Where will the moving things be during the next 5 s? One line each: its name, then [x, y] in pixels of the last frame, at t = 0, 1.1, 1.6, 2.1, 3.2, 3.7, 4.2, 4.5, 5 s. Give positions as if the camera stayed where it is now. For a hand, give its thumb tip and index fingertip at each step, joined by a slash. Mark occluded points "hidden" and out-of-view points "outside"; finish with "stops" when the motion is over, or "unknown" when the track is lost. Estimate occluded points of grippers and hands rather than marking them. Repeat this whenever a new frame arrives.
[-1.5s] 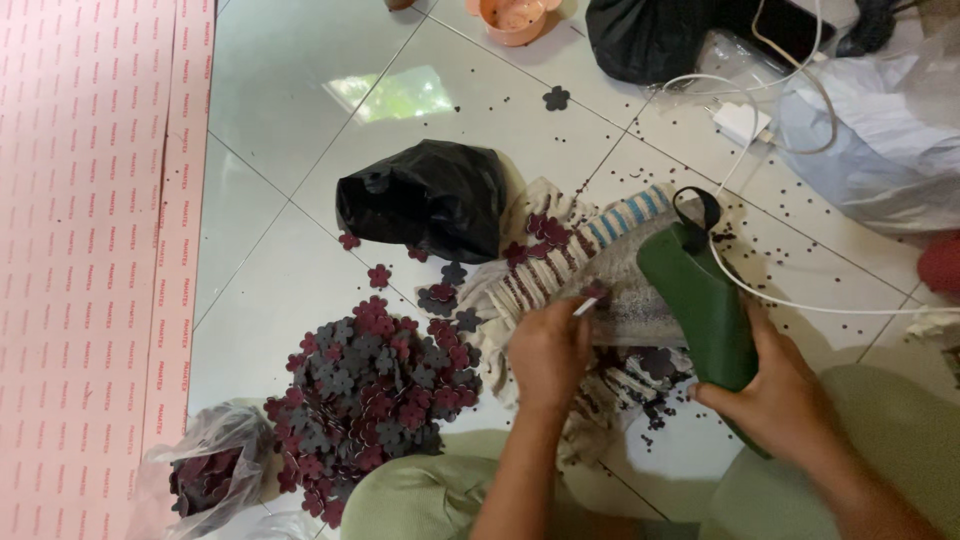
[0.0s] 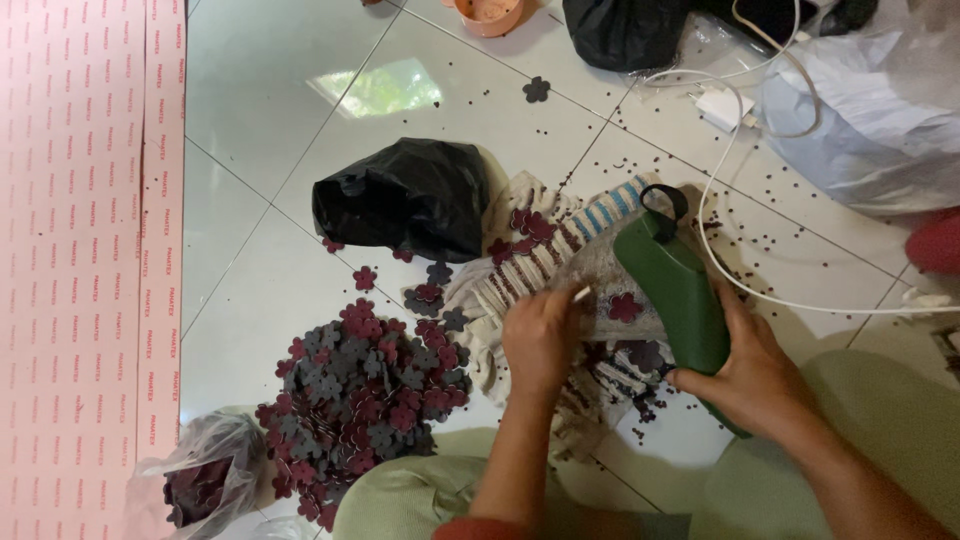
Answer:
green plastic shoe last: [678, 300] [675, 300] [675, 300] [688, 291] [639, 311] [789, 301] [672, 334] [666, 328] [683, 305]
thin metal hole punch: [581, 294] [545, 281] [555, 285] hidden hidden hidden hidden hidden [569, 291]
left hand: [574, 302]/[574, 286] [561, 284]/[564, 278] [568, 290]/[570, 281] [589, 296]/[590, 283] [587, 309]/[587, 292] [593, 298]/[591, 285] [581, 290]/[582, 277] [514, 288]/[522, 276] [593, 299]/[594, 288]
right hand: [669, 378]/[724, 274] [669, 377]/[723, 274] [668, 378]/[721, 275] [690, 395]/[739, 289] [645, 414]/[674, 302] [649, 419]/[673, 327] [688, 419]/[717, 308] [685, 418]/[709, 309] [691, 388]/[729, 280]

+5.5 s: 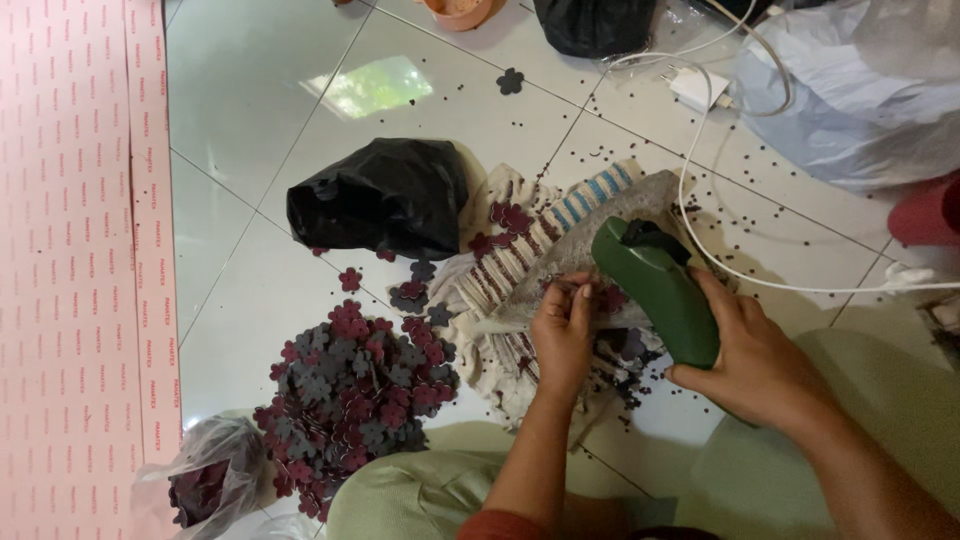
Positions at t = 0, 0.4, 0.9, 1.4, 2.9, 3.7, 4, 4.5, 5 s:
green plastic shoe last: [660, 294] [659, 296] [790, 296] [667, 307] [687, 351] [686, 313] stops
thin metal hole punch: [574, 282] [580, 283] hidden hidden hidden [539, 273] [540, 266] [605, 301] [566, 288]
left hand: [586, 289]/[590, 282] [594, 291]/[597, 285] [619, 303]/[621, 290] [613, 309]/[614, 293] [605, 290]/[609, 279] [549, 281]/[534, 263] [541, 268]/[535, 264] [605, 301]/[598, 287] [479, 299]/[480, 288]
right hand: [668, 377]/[703, 267] [669, 377]/[700, 266] [701, 438]/[723, 353] [667, 410]/[726, 287] [709, 432]/[732, 321] [686, 393]/[740, 294] [685, 396]/[738, 294] stops

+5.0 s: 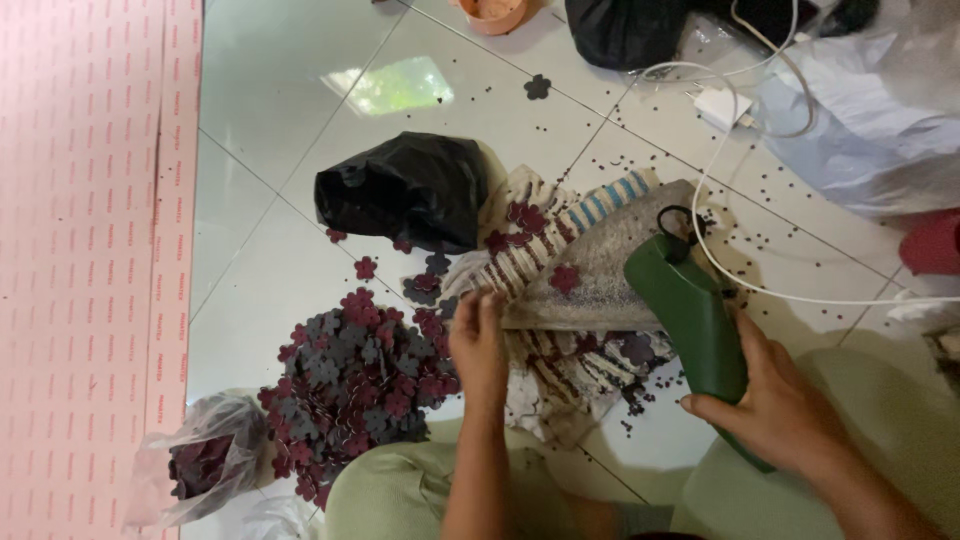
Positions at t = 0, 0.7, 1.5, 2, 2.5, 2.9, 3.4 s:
green plastic shoe last: [691, 321] [694, 322] [692, 323] [811, 272] [631, 303] [607, 293] [637, 317]
thin metal hole punch: [578, 292] [531, 272] [545, 270] hidden hidden hidden [487, 290]
left hand: [492, 296]/[493, 286] [535, 273]/[536, 266] [557, 277]/[559, 267] [569, 275]/[567, 260] [572, 286]/[573, 270] [571, 287]/[573, 266] [522, 266]/[529, 256]
right hand: [684, 401]/[745, 304] [685, 404]/[745, 306] [684, 407]/[743, 307] [689, 432]/[712, 373] [638, 400]/[689, 273] [623, 382]/[665, 278] [648, 397]/[676, 291]

